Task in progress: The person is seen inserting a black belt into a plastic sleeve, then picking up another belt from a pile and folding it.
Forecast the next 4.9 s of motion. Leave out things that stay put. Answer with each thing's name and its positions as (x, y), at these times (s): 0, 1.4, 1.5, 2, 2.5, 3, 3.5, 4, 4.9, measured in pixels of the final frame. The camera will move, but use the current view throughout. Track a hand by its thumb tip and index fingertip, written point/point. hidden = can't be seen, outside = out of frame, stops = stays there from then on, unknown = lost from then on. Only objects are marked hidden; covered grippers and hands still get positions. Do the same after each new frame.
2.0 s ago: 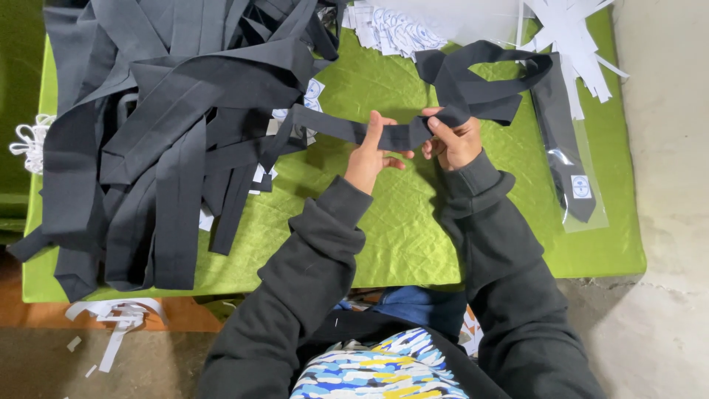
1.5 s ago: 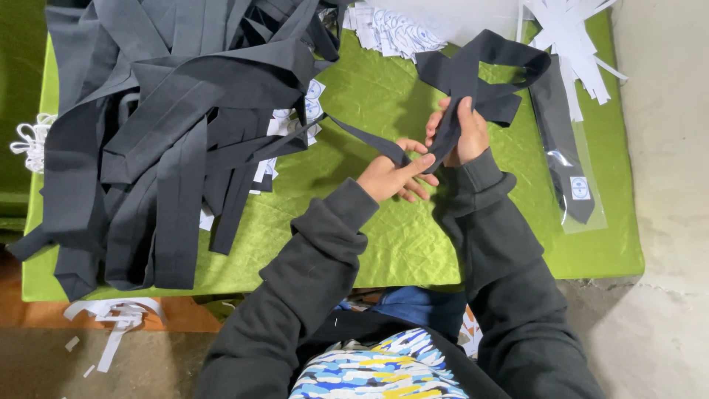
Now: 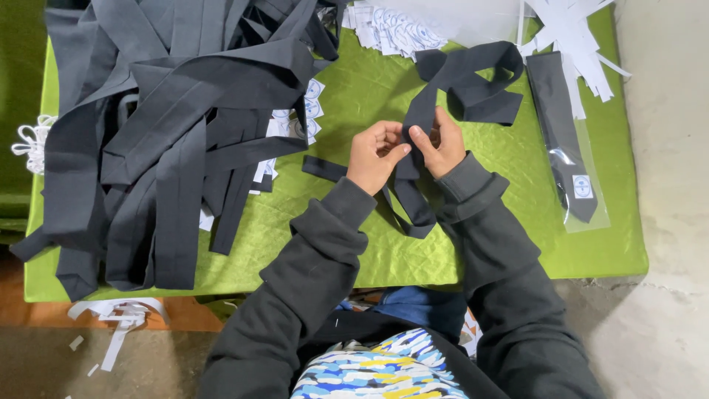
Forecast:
black necktie: (421, 116) (424, 138) (425, 141) (414, 136) (417, 126) (419, 126) (414, 140) (414, 138) (419, 133)
left hand: (410, 145)/(407, 129) (416, 154)/(414, 163) (415, 156)/(413, 162) (400, 143)/(400, 141) (400, 136)/(402, 124) (420, 139)/(410, 134) (413, 155)/(404, 153) (416, 149)/(404, 145) (413, 141)/(408, 140)
right hand: (420, 127)/(424, 127) (424, 116)/(414, 132) (414, 118)/(411, 125) (427, 122)/(419, 130) (412, 127)/(412, 123) (411, 127)/(407, 121) (410, 130)/(410, 125) (417, 121)/(417, 123) (432, 120)/(420, 128)

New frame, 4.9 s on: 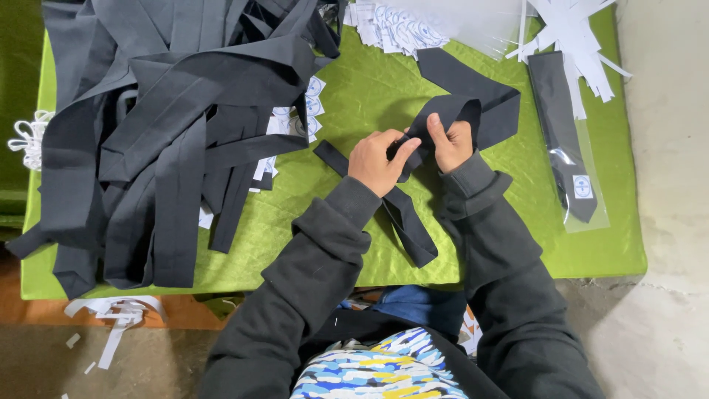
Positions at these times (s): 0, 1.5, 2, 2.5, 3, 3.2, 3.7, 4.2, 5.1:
black necktie: (419, 133) (407, 141) (412, 156) (414, 161) (416, 167) (412, 166) (414, 169) (416, 168) (423, 170)
left hand: (413, 141)/(408, 139) (382, 149)/(392, 129) (419, 141)/(413, 120) (412, 143)/(398, 110) (408, 146)/(377, 95) (408, 133)/(413, 125) (405, 155)/(397, 104) (410, 160)/(402, 133) (414, 162)/(420, 155)
right hand: (432, 120)/(420, 127) (473, 106)/(455, 96) (398, 141)/(405, 137) (425, 122)/(421, 132) (418, 124)/(419, 119) (413, 132)/(412, 148) (404, 133)/(408, 130) (405, 132)/(408, 117) (425, 123)/(424, 133)

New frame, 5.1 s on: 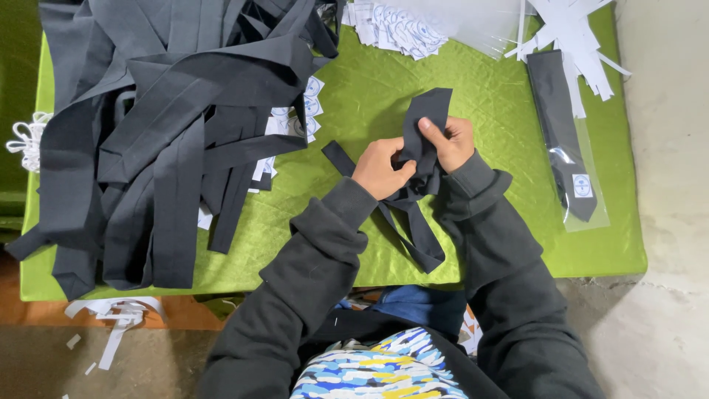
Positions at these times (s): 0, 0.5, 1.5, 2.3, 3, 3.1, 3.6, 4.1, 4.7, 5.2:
black necktie: (422, 170) (422, 169) (423, 171) (423, 172) (418, 174) (424, 160) (441, 181) (415, 147) (391, 120) (402, 150)
left hand: (413, 161)/(420, 155) (414, 162)/(415, 159) (419, 149)/(411, 137) (423, 145)/(409, 124) (424, 145)/(406, 107) (442, 165)/(419, 110) (444, 219)/(445, 139) (366, 128)/(364, 94) (344, 113)/(341, 78) (367, 131)/(386, 105)
right hand: (424, 123)/(423, 132) (416, 122)/(416, 124) (452, 103)/(438, 122) (452, 100)/(434, 119) (443, 112)/(441, 106) (461, 98)/(456, 84) (471, 104)/(461, 99) (565, 101)/(533, 126) (577, 98)/(622, 81) (407, 149)/(411, 150)

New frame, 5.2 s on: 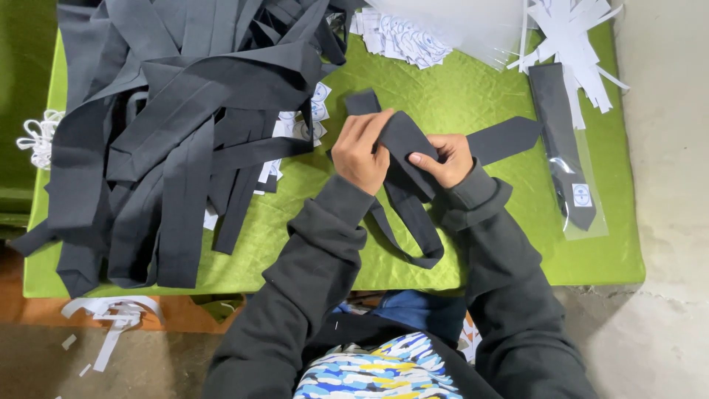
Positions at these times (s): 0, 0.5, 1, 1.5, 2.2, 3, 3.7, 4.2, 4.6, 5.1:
black necktie: (405, 155) (409, 166) (415, 175) (416, 175) (419, 181) (329, 162) (323, 168) (355, 163) (384, 157) (383, 159)
left hand: (372, 136)/(392, 111) (409, 139)/(418, 129) (418, 158)/(428, 137) (424, 146)/(418, 133) (401, 131)/(407, 137) (94, 171)/(135, 187) (115, 178)/(132, 162) (120, 185)/(161, 155) (211, 163)/(219, 148) (212, 200)/(190, 180)
right hand: (411, 155)/(414, 156) (441, 114)/(414, 122) (444, 123)/(447, 104) (417, 141)/(420, 145) (403, 157)/(407, 154) (508, 138)/(500, 110) (478, 129)/(495, 134) (535, 114)/(542, 115) (559, 123)/(587, 110) (563, 122)/(597, 107)

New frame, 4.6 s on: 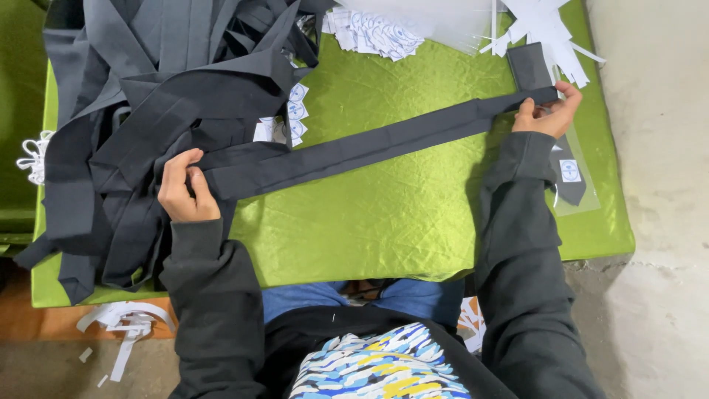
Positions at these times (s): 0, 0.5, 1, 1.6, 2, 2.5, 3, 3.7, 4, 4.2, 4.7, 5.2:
black necktie: (360, 149) (357, 150) (330, 169) (340, 168) (364, 179) (360, 179) (359, 178) (360, 177) (353, 179) (353, 180) (340, 188) (349, 180)
left hand: (191, 166)/(198, 151) (198, 202)/(174, 184) (165, 233)/(152, 226) (180, 235)/(171, 226) (243, 251)/(229, 250) (218, 252)/(194, 243) (217, 255)/(198, 240) (226, 242)/(207, 235) (224, 236)/(211, 231) (218, 238)/(205, 233) (411, 179)/(402, 159) (430, 142)/(431, 124)
right hand: (534, 102)/(558, 86) (535, 100)/(564, 81) (511, 94)/(523, 83) (488, 99)/(506, 84) (512, 95)/(511, 86) (515, 99)/(514, 94) (514, 98)/(516, 87) (514, 93)/(514, 83) (518, 98)/(506, 121) (502, 100)/(492, 114) (478, 107)/(473, 102) (465, 121)/(468, 101)

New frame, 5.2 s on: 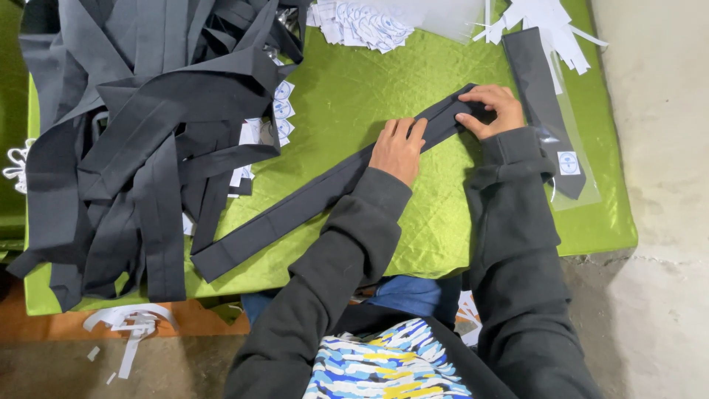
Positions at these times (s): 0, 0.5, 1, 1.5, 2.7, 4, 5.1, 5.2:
left hand: (422, 139)/(423, 120) (426, 142)/(420, 121) (423, 151)/(424, 134) (429, 188)/(419, 150) (437, 187)/(422, 143) stops
right hand: (458, 116)/(461, 96) (458, 107)/(460, 98) (458, 107)/(460, 99) (401, 145)/(390, 119) (418, 146)/(411, 117) (419, 139)/(437, 100) (471, 132)/(499, 105) (443, 142)/(456, 110)

